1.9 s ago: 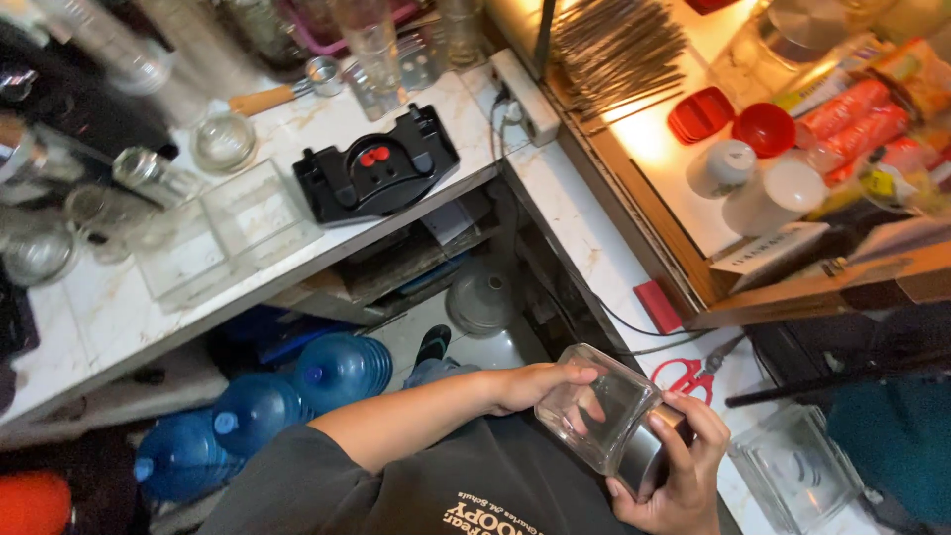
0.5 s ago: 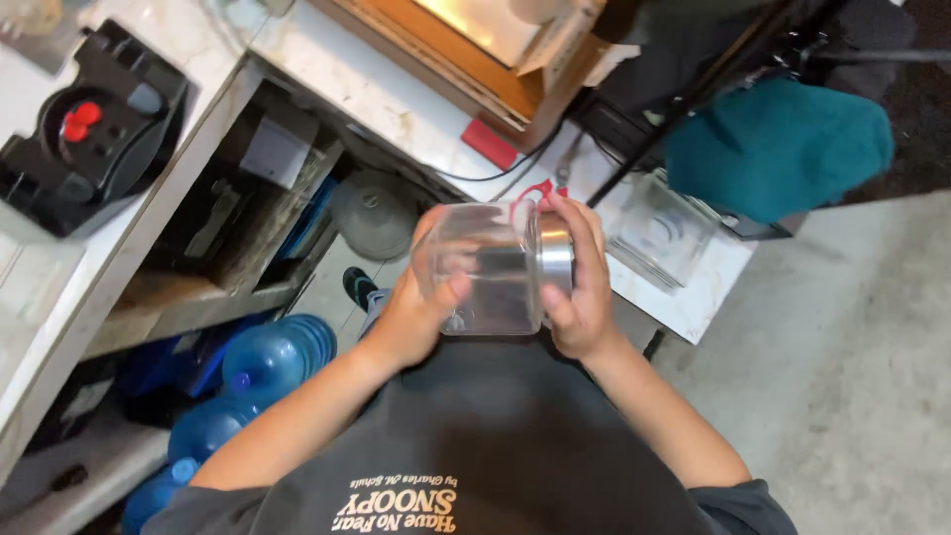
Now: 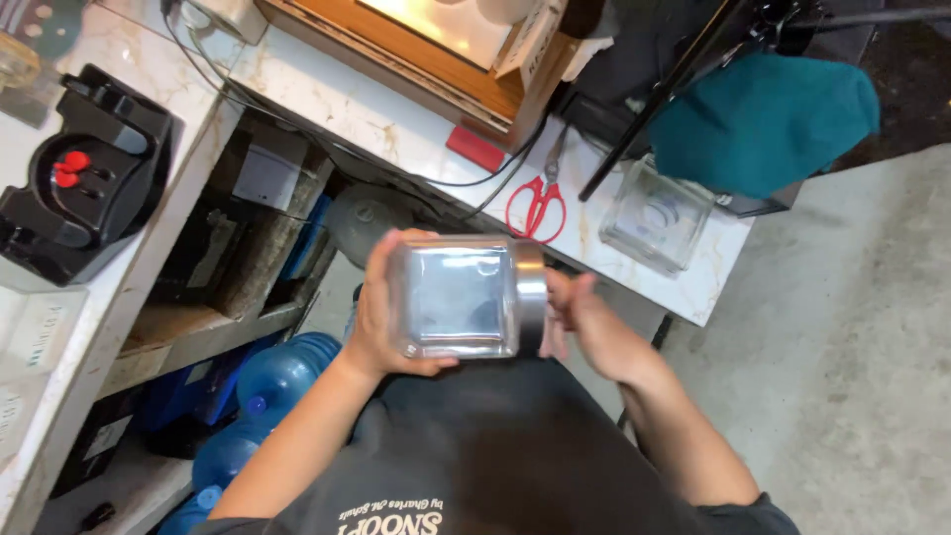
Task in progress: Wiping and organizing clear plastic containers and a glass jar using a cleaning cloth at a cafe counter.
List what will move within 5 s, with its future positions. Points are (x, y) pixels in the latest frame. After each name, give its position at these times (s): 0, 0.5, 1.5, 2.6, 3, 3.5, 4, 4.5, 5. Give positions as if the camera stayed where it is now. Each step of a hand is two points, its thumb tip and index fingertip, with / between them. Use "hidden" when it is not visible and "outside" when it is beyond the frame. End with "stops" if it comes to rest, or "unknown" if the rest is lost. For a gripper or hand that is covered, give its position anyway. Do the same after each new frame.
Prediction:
glass jar with metal lid: (468, 297) (282, 309) (49, 70) outside outside hidden hidden hidden hidden
left hand: (456, 360)/(395, 233) (175, 350)/(289, 247) (8, 147)/(11, 75) (84, 151)/(66, 113) (118, 169)/(122, 153) (114, 191)/(103, 155) (249, 400)/(239, 383) (121, 375)/(113, 355) outside
right hand: (594, 276)/(518, 289) (292, 435)/(350, 254) (47, 169)/outside outside outside outside (152, 118)/(143, 76) (121, 71)/(143, 63) outside

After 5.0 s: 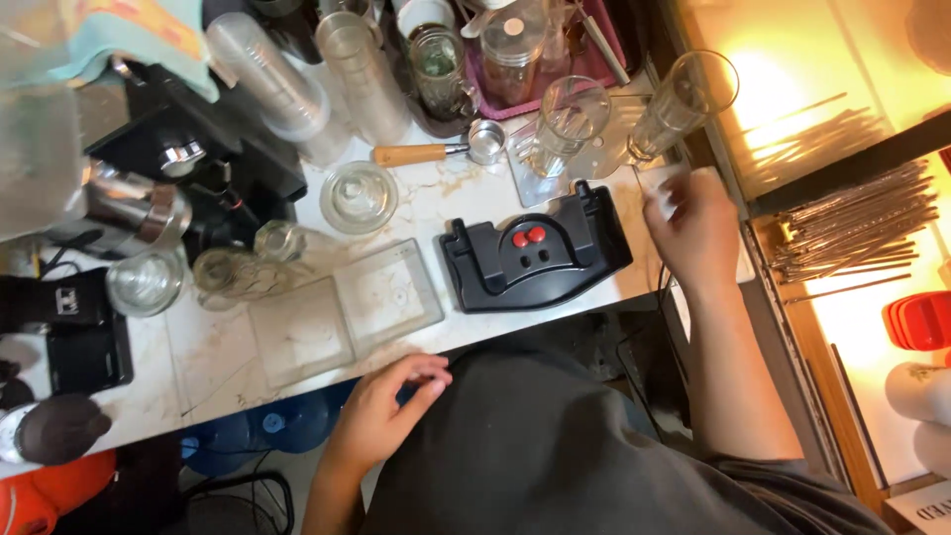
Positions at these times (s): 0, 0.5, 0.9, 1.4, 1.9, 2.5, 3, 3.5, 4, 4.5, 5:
small clear square container: (388, 294) (388, 294) (387, 297) (386, 316) (386, 312) (397, 320) stops
left hand: (438, 382)/(441, 360) (382, 328)/(342, 300) (370, 364)/(333, 344) (362, 372)/(338, 364) (365, 375)/(340, 359) (400, 369)/(398, 358) outside outside outside outside outside
right hand: (644, 202)/(668, 194) (613, 183)/(640, 167) (443, 344)/(414, 321) (432, 355)/(422, 345) (440, 381)/(411, 335) outside/(578, 530) outside outside outside outside outside

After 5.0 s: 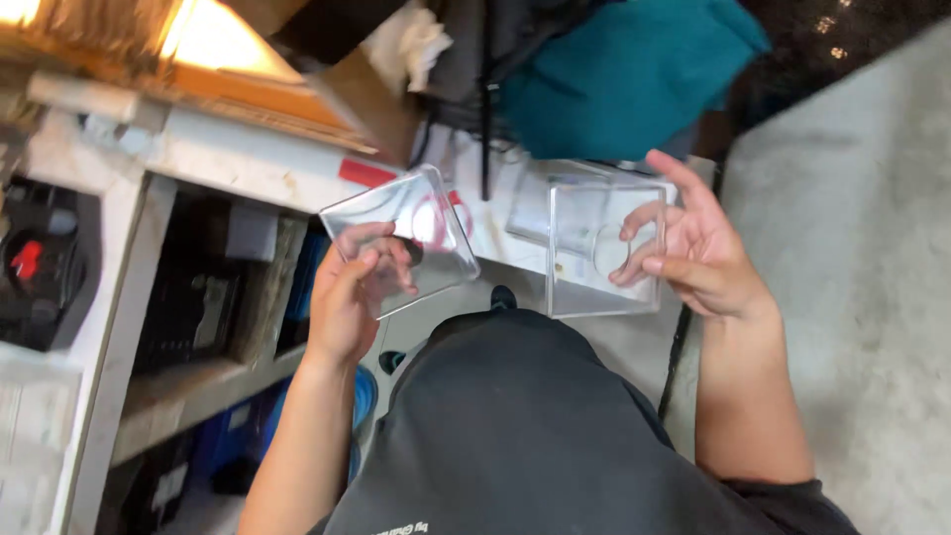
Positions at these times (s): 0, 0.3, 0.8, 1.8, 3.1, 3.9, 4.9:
clear square plastic lid: (606, 250) (528, 219) (421, 265) (228, 465) outside outside outside
clear square plastic lid: (400, 242) (343, 261) (252, 339) outside outside outside outside
left hand: (378, 255)/(391, 232) (330, 295)/(328, 264) (207, 386)/(247, 356) outside outside outside outside
right hand: (653, 259)/(656, 164) (567, 231)/(576, 203) (424, 310)/(404, 200) (125, 478)/(127, 458) outside outside outside

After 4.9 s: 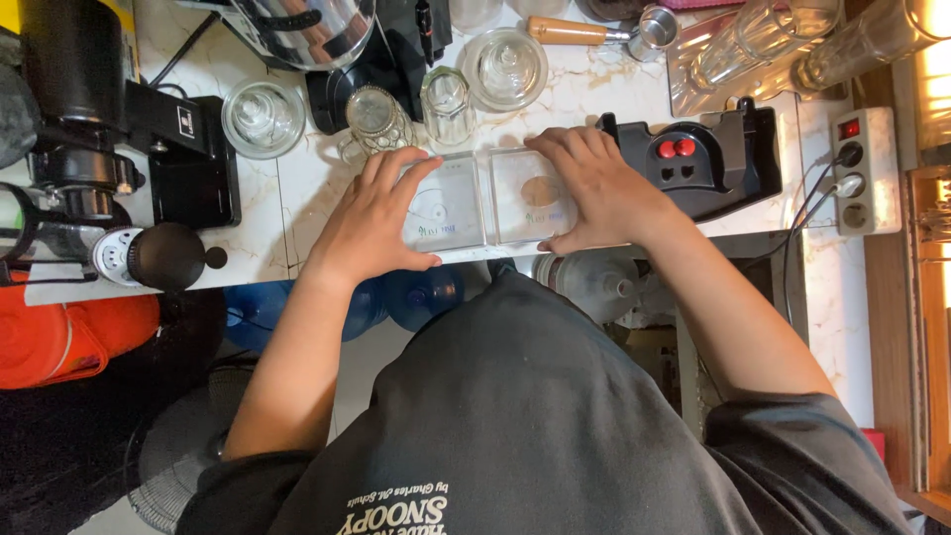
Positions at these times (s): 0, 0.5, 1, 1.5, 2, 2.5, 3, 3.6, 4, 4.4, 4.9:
small clear square container: (440, 208) (440, 208) (440, 208) (425, 214) (421, 207) (403, 231) (549, 322) (774, 463) (879, 523) (898, 445) (940, 306)
small clear square container: (535, 199) (535, 199) (535, 199) (526, 204) (522, 208) (514, 243) (637, 390) outside outside outside outside
clear square plastic lid: (535, 193) (523, 197) (519, 206) (528, 197) (523, 202) (514, 238) (640, 386) outside outside outside outside
clear square plastic lid: (440, 204) (437, 205) (427, 220) (425, 210) (421, 203) (404, 228) (554, 320) (785, 461) (891, 522) (914, 443) outside
left hand: (431, 266)/(436, 164) (434, 271)/(436, 165) (483, 276)/(448, 179) (431, 278)/(373, 197) (427, 267)/(373, 179) (413, 283)/(377, 199) unknown
right hand: (551, 252)/(530, 140) (531, 260)/(524, 137) (486, 227)/(506, 143) (550, 260)/(579, 149) (548, 266)/(569, 150) (538, 299)/(569, 200) (624, 464)/(722, 382) outside outside outside (934, 474)/outside

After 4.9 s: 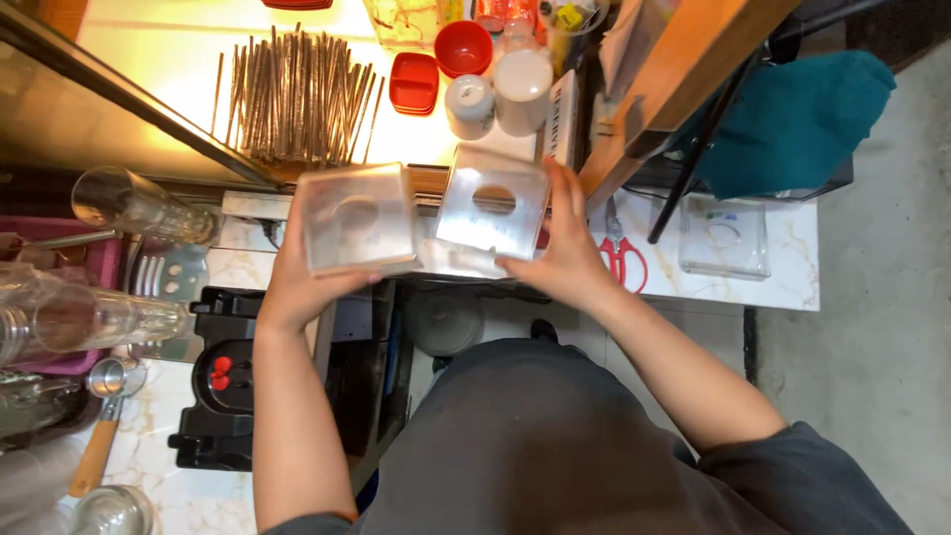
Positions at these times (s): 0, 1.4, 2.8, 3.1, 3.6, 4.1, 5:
small clear square container: (360, 223) (406, 154) (384, 150) (384, 150) (384, 150) hidden hidden
small clear square container: (492, 211) (493, 163) (479, 162) (479, 162) (479, 162) hidden hidden
clear square plastic lid: (493, 201) (495, 147) (480, 147) (480, 147) (480, 147) hidden hidden
clear square plastic lid: (357, 217) (403, 139) (383, 138) (383, 138) (383, 138) hidden hidden
teal cleaning cloth: (795, 122) (795, 122) (795, 122) (778, 124) (600, 385) outside outside
left hand: (378, 279)/(317, 177) (400, 206)/(378, 128) (585, 386)/(579, 367) (491, 442)/(483, 423) outside/(422, 528) outside outside
right hand: (502, 262)/(549, 155) (504, 210)/(538, 126) (752, 232)/(764, 207) (793, 196)/(781, 153) (634, 456)/(619, 429) outside (292, 465)/(317, 485)

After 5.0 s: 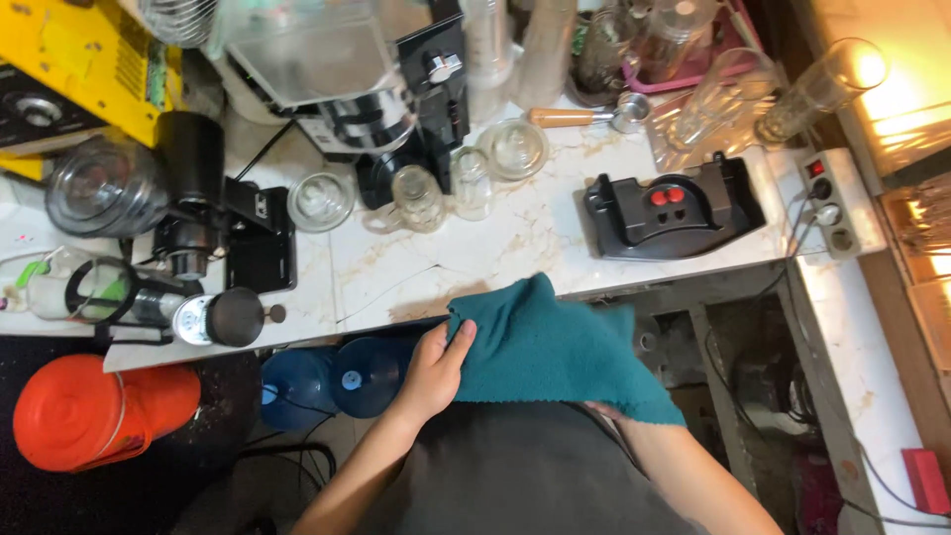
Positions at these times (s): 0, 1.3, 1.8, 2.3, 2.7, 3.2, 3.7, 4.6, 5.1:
teal cleaning cloth: (553, 354) (646, 295) (725, 266) (678, 274) (592, 294) (549, 308) (544, 362) (486, 395) (501, 405)
large clear plastic container: (309, 48) (320, 6) (505, 234) (503, 281) (554, 325) (516, 344) (531, 345) (460, 343) (466, 330)
left hand: (470, 324)/(482, 342) (422, 63)/(240, 53) (565, 269)/(432, 235) (545, 335)/(409, 311) (561, 380)/(461, 332) (524, 404)/(392, 335) (518, 406)/(409, 315) (478, 436)/(371, 302) (475, 433)/(382, 313)
right hand: (697, 325)/(680, 351) (708, 265)/(696, 265) (661, 230)/(649, 220) (562, 295)/(554, 257) (521, 339)/(503, 264) (467, 382)/(446, 301) (494, 407)/(469, 325) (496, 430)/(483, 409) (518, 385)/(514, 385)

